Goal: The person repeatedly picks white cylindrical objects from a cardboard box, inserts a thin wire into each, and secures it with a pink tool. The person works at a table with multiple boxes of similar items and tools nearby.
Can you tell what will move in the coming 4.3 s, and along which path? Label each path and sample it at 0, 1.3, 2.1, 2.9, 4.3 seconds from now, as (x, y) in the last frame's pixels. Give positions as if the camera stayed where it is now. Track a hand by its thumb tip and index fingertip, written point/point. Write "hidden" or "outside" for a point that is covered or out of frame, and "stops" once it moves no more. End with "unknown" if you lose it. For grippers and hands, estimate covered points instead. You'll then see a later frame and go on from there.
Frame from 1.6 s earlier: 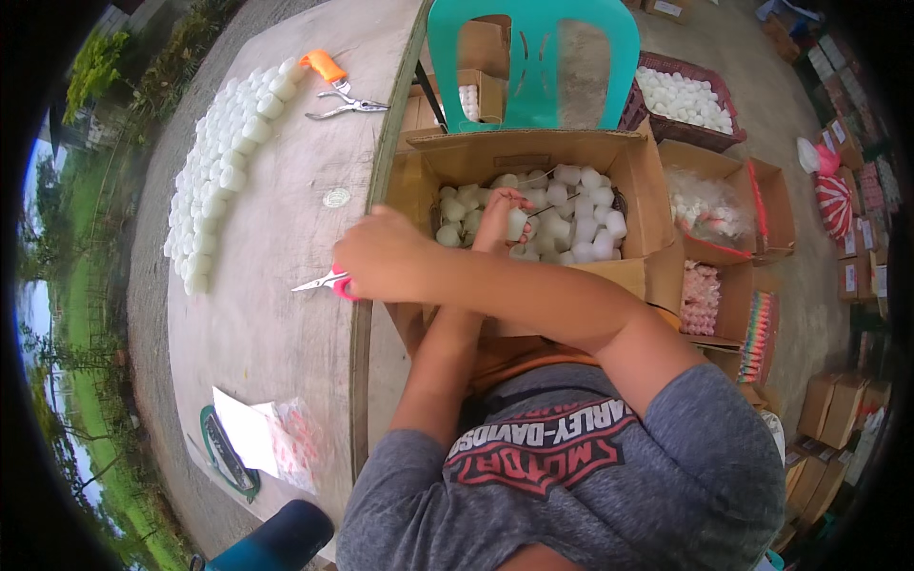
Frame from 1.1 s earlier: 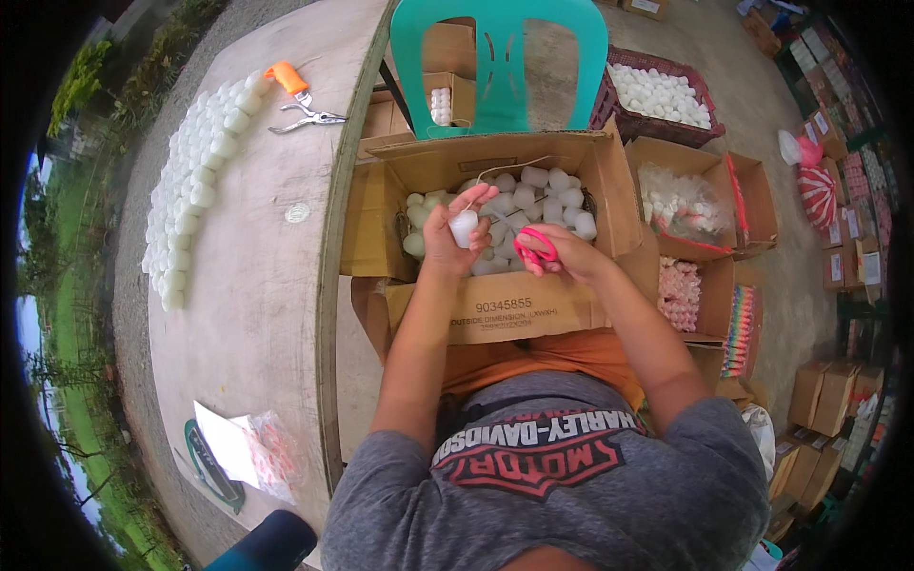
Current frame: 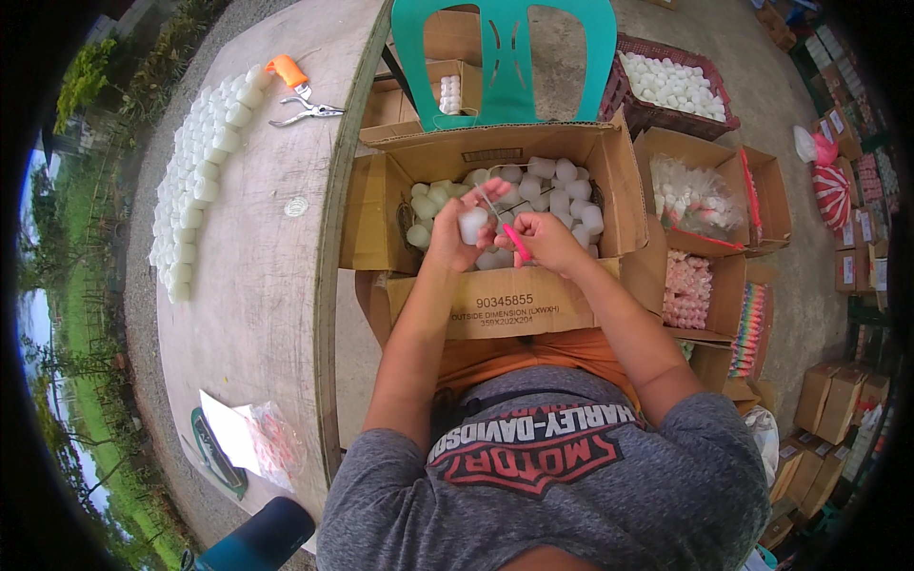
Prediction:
pink-handled scissors: (510, 234) (533, 215) (530, 222) (536, 217) (539, 217)
white cylindrical candle: hidden hidden (469, 204) (497, 202) hidden
white wick string: (497, 171) hidden (518, 201) (526, 193) hidden
left hand: (465, 198)/(493, 182) (447, 227)/(447, 210) (478, 224)/(470, 197) (486, 204)/(484, 191) (486, 221)/(480, 214)
right hand: (498, 240)/(514, 245) (534, 201)/(531, 193) (531, 207)/(528, 196) (535, 200)/(541, 193) (555, 206)/(545, 187)

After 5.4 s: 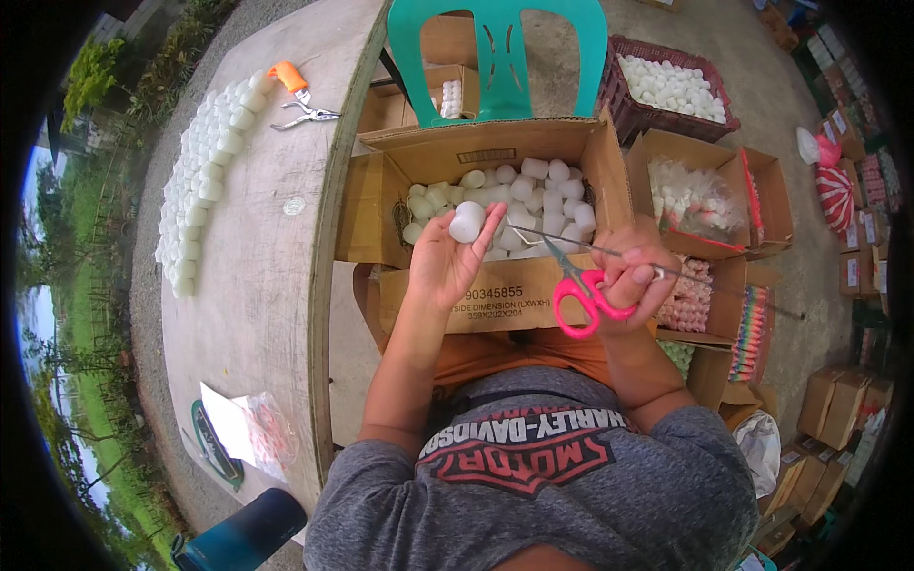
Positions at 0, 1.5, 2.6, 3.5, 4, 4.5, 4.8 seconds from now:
pink-handled scissors: (577, 285) (525, 326) (511, 317) (513, 319) (514, 323) (499, 315) (489, 331)
white cylindrical candle: (467, 221) (470, 234) (163, 224) (128, 239) (186, 252) (260, 248) (421, 251)
thin dark metal rod: (650, 268) (584, 329) (271, 231) (209, 269) (236, 267) (212, 208) (404, 188)
white wick string: (526, 238) hidden (478, 338) (470, 343) (476, 346) (480, 342) (479, 292)
left hand: (448, 210)/(474, 202) (476, 240)/(461, 190) (117, 206)/(126, 190) (112, 213)/(108, 209) (171, 230)/(171, 227) (270, 210)/(259, 209) (457, 233)/(433, 221)
right hand: (630, 273)/(626, 254) (541, 308)/(551, 305) (502, 274)/(484, 281) (509, 273)/(494, 282) (509, 276)/(492, 284) (491, 271)/(476, 263) (475, 291)/(459, 265)

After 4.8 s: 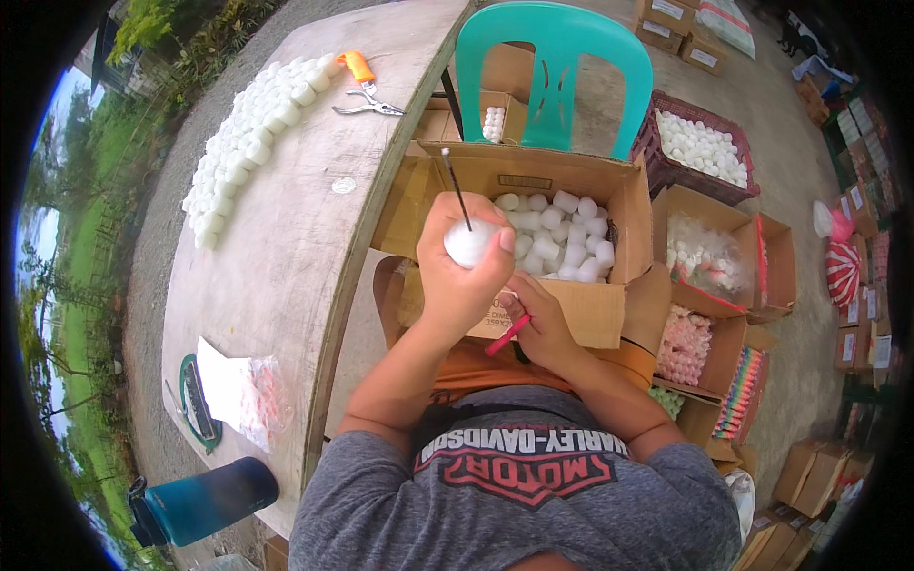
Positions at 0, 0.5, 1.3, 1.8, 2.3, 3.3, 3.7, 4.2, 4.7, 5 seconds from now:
pink-handled scissors: (508, 334) (506, 346) (543, 341) (602, 312) (515, 245) (532, 256) (530, 258) (533, 251) (543, 246) (542, 247)
white cylindrical candle: (473, 243) (482, 238) (388, 139) (395, 173) (494, 209) (514, 227) (511, 224) stops
thin dark metal rod: (457, 190) (470, 200) (470, 230) (537, 236) (583, 241) stops
white wick string: (506, 297) (492, 363) (535, 301) (587, 362) (504, 271) (505, 281) (506, 281) (508, 277) (515, 272) (515, 273)
left hand: (508, 233)/(489, 218) (513, 231)/(459, 162) (382, 112)/(342, 106) (373, 165)/(396, 156) (476, 201)/(502, 208) (520, 242)/(513, 213) (517, 239)/(513, 212) (519, 241)/(514, 212) (511, 221)/(498, 207) (513, 223)/(501, 209)
right hand: (502, 296)/(492, 269) (513, 318)/(492, 306) (537, 309)/(528, 310) (616, 271)/(609, 264) (523, 218)/(524, 209) (532, 237)/(539, 229) (532, 238)/(538, 229) (535, 232)/(537, 220) (547, 224)/(548, 217) (545, 225)/(546, 218)

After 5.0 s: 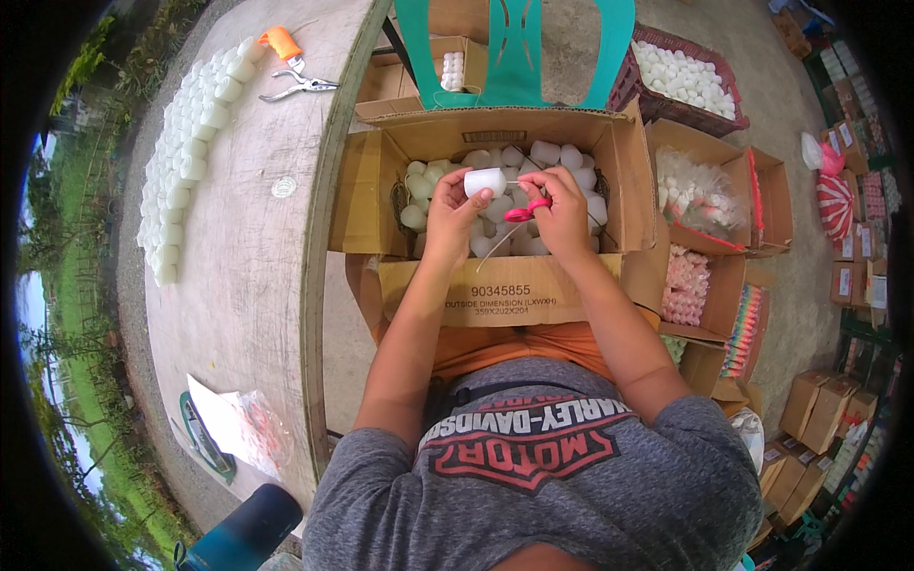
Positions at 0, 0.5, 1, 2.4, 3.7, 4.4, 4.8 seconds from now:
pink-handled scissors: (524, 213) (523, 211) (518, 217) (576, 370) (514, 218) (513, 222) (516, 226)
white cylindrical candle: (484, 183) (470, 178) (488, 186) (465, 212) (487, 220) stops
white wick string: (497, 246) (493, 244) (488, 250) (469, 288) (479, 283) (484, 276) (476, 274)
left hand: (488, 189)/(471, 172) (467, 181)/(458, 167) (492, 195)/(476, 169) (460, 186)/(467, 195) (489, 193)/(496, 198) (498, 198)/(499, 204) (488, 192)/(492, 199)
right hand: (525, 187)/(525, 178) (523, 187)/(525, 179) (518, 193)/(519, 186) (555, 322)/(528, 312) (515, 191)/(518, 184) (508, 196)/(507, 187) (502, 208)/(504, 196)

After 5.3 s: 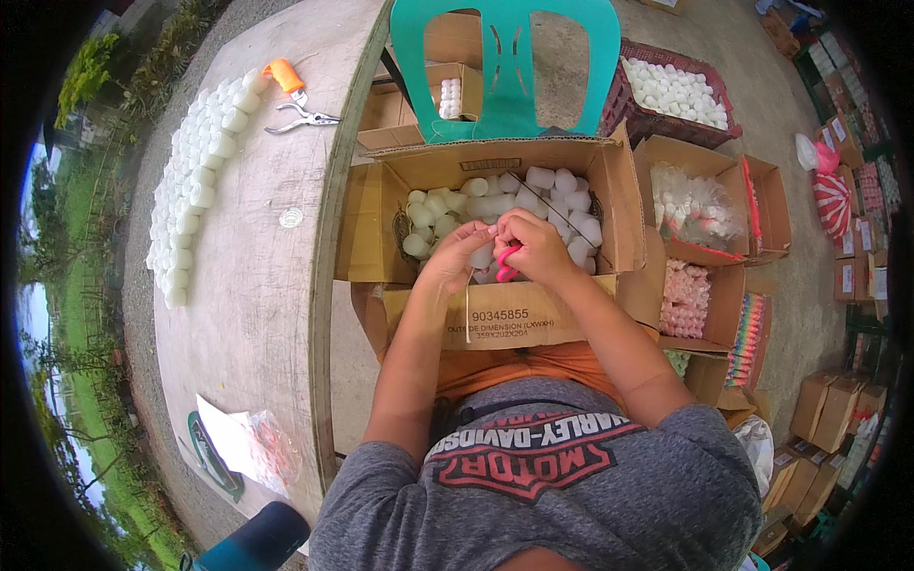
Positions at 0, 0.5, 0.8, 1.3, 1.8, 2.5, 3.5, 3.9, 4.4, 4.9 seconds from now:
pink-handled scissors: (507, 258) (503, 253) (500, 256) (507, 248) (505, 246) (503, 249) (518, 252) (505, 260) (512, 252) (524, 222)
white cylindrical candle: (481, 253) (475, 245) (476, 250) (481, 240) (479, 245) (481, 244) (468, 228) (463, 199) (451, 192) (453, 216)
white wick string: (468, 303) (469, 299) (464, 299) (469, 301) (459, 301) (474, 301) (492, 222) (481, 253) (494, 240) (484, 200)
left hand: (491, 229)/(489, 236) (477, 219)/(481, 223) (479, 225)/(482, 227) (489, 222)/(490, 218) (481, 221)/(486, 220) (482, 221)/(486, 218) (483, 221)/(479, 215) (474, 202)/(460, 180) (466, 195)/(444, 177) (451, 201)/(462, 211)
right hand: (500, 247)/(510, 237) (493, 234)/(500, 226) (497, 243)/(500, 233) (498, 222)/(506, 217) (497, 226)/(496, 217) (501, 224)/(504, 213) (504, 229)/(506, 224) (486, 241)/(488, 232) (492, 229)/(488, 236) (523, 186)/(515, 193)

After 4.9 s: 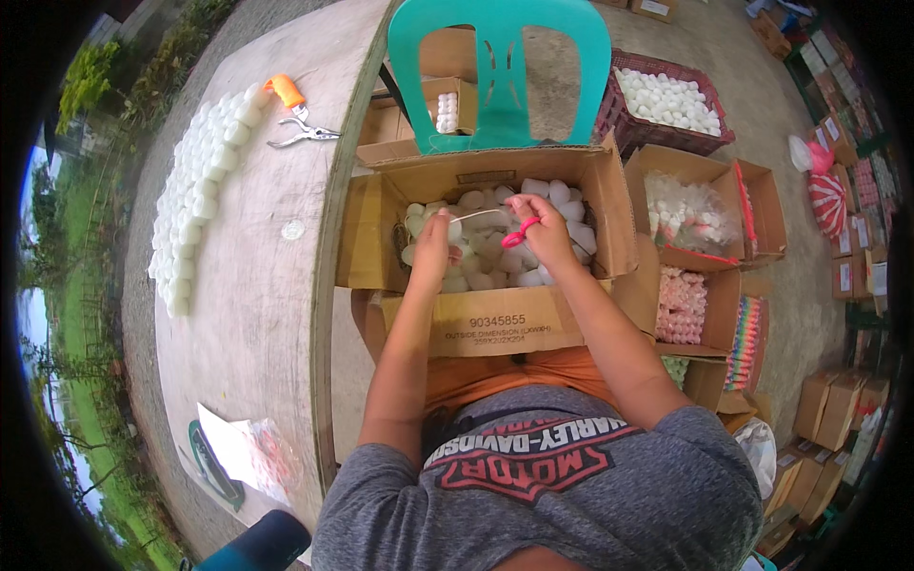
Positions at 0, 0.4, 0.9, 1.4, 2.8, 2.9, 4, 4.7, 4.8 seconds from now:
pink-handled scissors: (518, 233) (518, 228) (495, 248) (488, 257) (519, 235) (520, 235) (503, 252) (522, 226) (526, 223)
white cylindrical candle: (450, 228) (437, 238) (442, 241) (456, 252) hidden hidden hidden hidden hidden
white wick string: (480, 213) (473, 218) (486, 182) (503, 212) (506, 197) (507, 197) (488, 223) (519, 193) (527, 189)
left hand: (447, 214)/(458, 224) (426, 219)/(437, 221) (430, 226)/(444, 210) (453, 237)/(467, 221) (468, 233)/(459, 213) (471, 233)/(462, 210) (447, 209)/(465, 208) (436, 250)/(436, 228) (454, 250)/(456, 223)
right hand: (517, 198)/(509, 205) (514, 207)/(515, 212) (487, 248)/(483, 250) (479, 263)/(476, 258) (515, 209)/(511, 196) (514, 209)/(511, 196) (499, 229)/(502, 221) (527, 201)/(529, 200) (534, 198)/(535, 198)

